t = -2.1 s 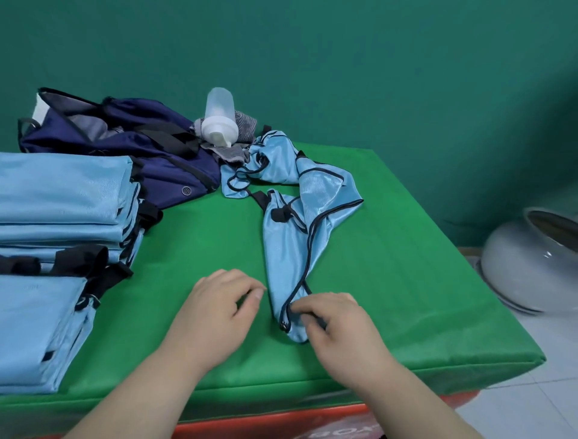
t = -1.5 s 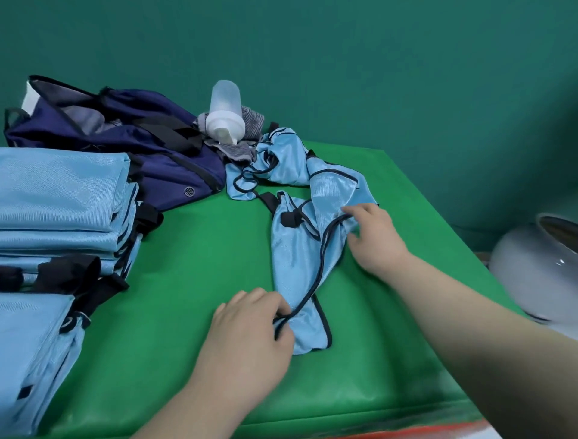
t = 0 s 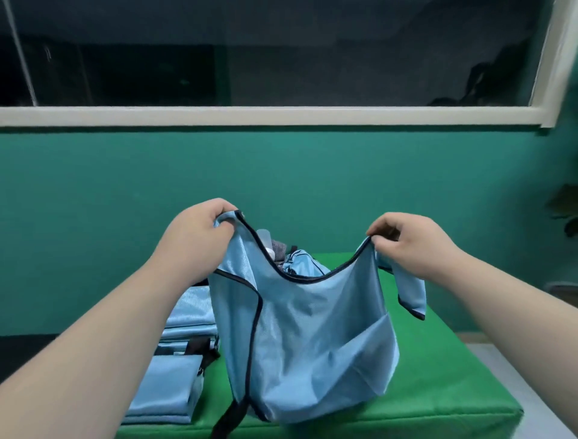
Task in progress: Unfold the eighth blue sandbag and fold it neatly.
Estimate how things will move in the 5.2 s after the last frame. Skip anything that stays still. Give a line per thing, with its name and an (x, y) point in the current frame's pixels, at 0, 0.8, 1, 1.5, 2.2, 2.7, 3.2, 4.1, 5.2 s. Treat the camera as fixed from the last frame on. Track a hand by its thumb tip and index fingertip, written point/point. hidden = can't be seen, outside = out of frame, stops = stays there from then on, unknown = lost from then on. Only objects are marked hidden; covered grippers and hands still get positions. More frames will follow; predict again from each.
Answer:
light blue vest-like sandbag with black trim: (312, 339) (324, 305) (319, 304) (320, 320) (314, 303) (319, 338) (316, 337) (312, 335) (312, 335)
left hand: (227, 221)/(241, 223) (239, 196)/(250, 198) (224, 171)/(239, 173) (211, 158)/(230, 165) (257, 216)/(266, 216) (290, 291)/(297, 280) (310, 407)/(306, 399) (284, 377)/(286, 373) (284, 383)/(295, 376)
right hand: (377, 241)/(369, 238) (363, 201)/(356, 201) (377, 180)/(370, 178) (378, 169)/(373, 167) (334, 219)/(332, 218) (322, 301)/(319, 298) (357, 380)/(352, 380) (344, 390)/(338, 384) (336, 379)/(331, 369)

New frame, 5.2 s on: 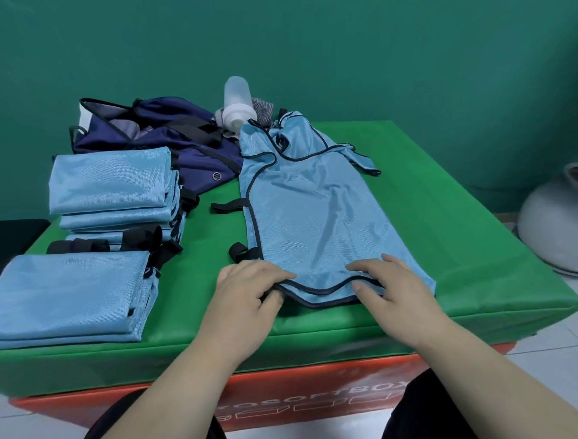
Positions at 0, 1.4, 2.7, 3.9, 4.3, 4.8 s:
light blue vest-like sandbag with black trim: (321, 220) (320, 222) (313, 209) (488, 20) hidden hidden
left hand: (279, 286)/(295, 275) (296, 298)/(299, 295) (256, 264)/(257, 265) unknown
right hand: (353, 277)/(344, 263) (325, 299)/(319, 293) (403, 267)/(393, 263) unknown

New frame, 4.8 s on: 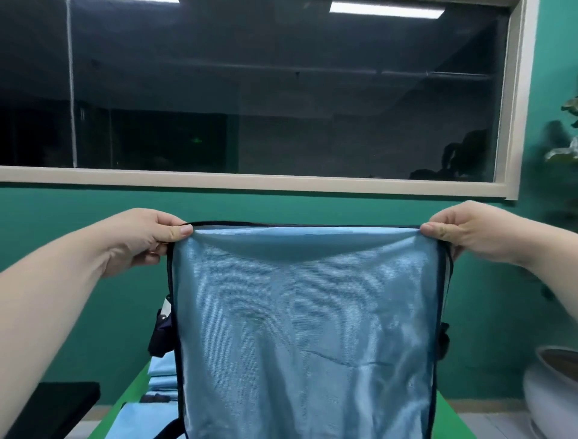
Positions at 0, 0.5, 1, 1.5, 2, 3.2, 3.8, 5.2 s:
light blue vest-like sandbag with black trim: (307, 335) (310, 331) (307, 275) (305, 243) (314, 392) (317, 418) (320, 409) (318, 411)
left hand: (194, 233)/(191, 237) (224, 249)/(223, 251) (250, 223)/(248, 221) (238, 226)/(239, 223) (225, 397)/(223, 392) (252, 348)/(254, 347) (293, 383)/(288, 371) (348, 431)/(339, 409)
right hand: (417, 226)/(427, 251) (397, 254)/(400, 261) (360, 220)/(359, 222) (384, 213)/(380, 213) (402, 367)/(411, 373) (375, 350)/(370, 353) (341, 377)/(344, 371) (397, 429)/(391, 406)

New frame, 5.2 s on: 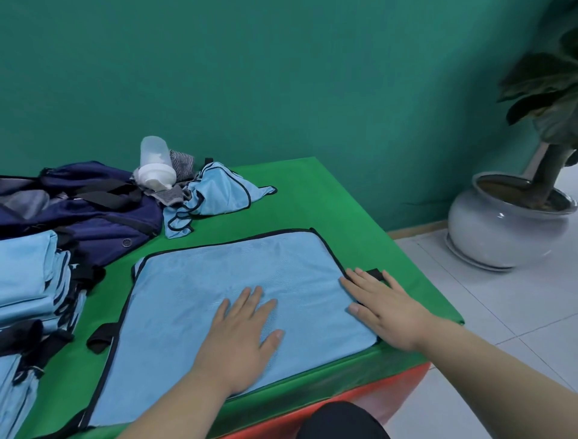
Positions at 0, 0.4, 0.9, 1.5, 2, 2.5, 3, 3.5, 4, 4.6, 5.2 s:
light blue vest-like sandbag with black trim: (244, 308) (244, 308) (244, 308) (244, 308) (244, 308) (244, 308) (236, 314) (231, 326) (224, 375) (233, 324) (230, 316)
left hand: (284, 328)/(274, 292) (279, 329)/(275, 293) (283, 333)/(272, 302) (150, 372)/(151, 343) (133, 395)/(135, 352) outside/(131, 407) (98, 428)/(119, 408) (73, 429)/(83, 426) outside (89, 313)/(94, 310) (182, 338)/(187, 300)
right hand: (350, 303)/(342, 275) (352, 335)/(344, 278) (359, 334)/(345, 281) (185, 370)/(190, 328) (179, 364)/(181, 337) (330, 373)/(325, 337) (367, 344)/(362, 336) (390, 342)/(381, 344) (418, 351)/(410, 350) (347, 267)/(338, 265) (280, 304)/(288, 269)

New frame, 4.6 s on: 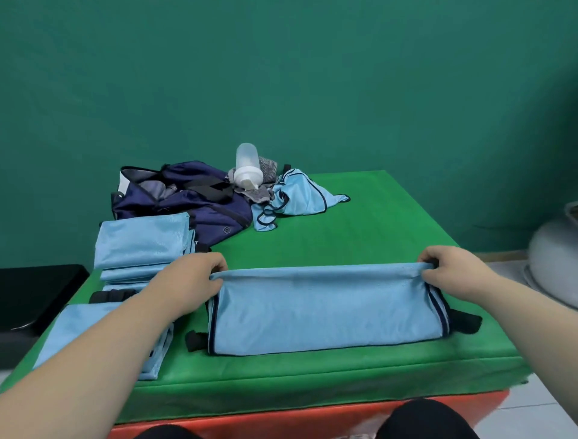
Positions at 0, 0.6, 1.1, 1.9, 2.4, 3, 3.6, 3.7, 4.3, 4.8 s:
light blue vest-like sandbag with black trim: (325, 308) (317, 303) (317, 303) (302, 314) (292, 310) (286, 239) (301, 230) (296, 209) (297, 110) (311, 313)
left hand: (218, 278)/(223, 277) (283, 311)/(279, 284) (261, 319)/(249, 310) (235, 343)/(225, 348) (217, 323)/(223, 314) (232, 175)/(229, 143) (226, 147)/(247, 107) (231, 132)/(251, 96) (237, 114)/(263, 73) (282, 336)/(290, 315)
right hand: (431, 276)/(421, 273) (362, 299)/(366, 271) (370, 293)/(374, 263) (247, 290)/(233, 291) (255, 275)/(241, 274) (331, 156)/(319, 135) (344, 144)/(334, 96) (335, 133)/(326, 91) (353, 99)/(348, 65) (354, 327)/(343, 308)

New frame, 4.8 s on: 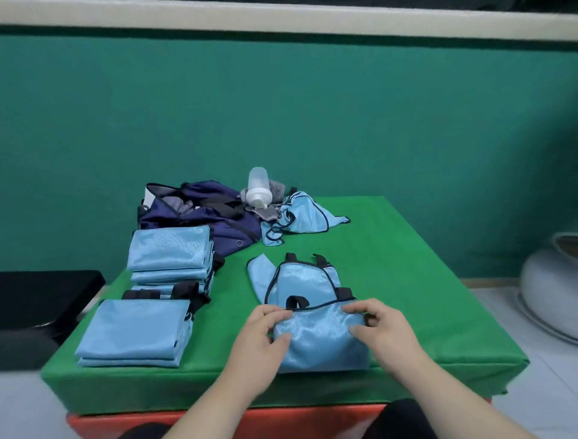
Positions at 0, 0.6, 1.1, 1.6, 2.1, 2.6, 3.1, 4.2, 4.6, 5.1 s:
light blue vest-like sandbag with black trim: (314, 315) (306, 320) (297, 319) (298, 317) (313, 319) (314, 317) (314, 319) (313, 325) stops
left hand: (289, 334)/(296, 316) (284, 324)/(289, 311) (256, 296)/(260, 287) (260, 288)/(265, 280) (283, 291)/(291, 282) (279, 293)/(296, 262) (285, 284)/(296, 272) (302, 322)/(309, 311) (300, 313)/(303, 304) (291, 317)/(297, 312)
right hand: (350, 330)/(341, 312) (342, 332)/(335, 321) (277, 270)/(277, 266) (282, 259)/(278, 256) (344, 284)/(337, 280) (334, 278)/(331, 271) (337, 278)/(337, 272) (345, 326)/(343, 313) (347, 315)/(347, 305) (335, 320)/(326, 307)

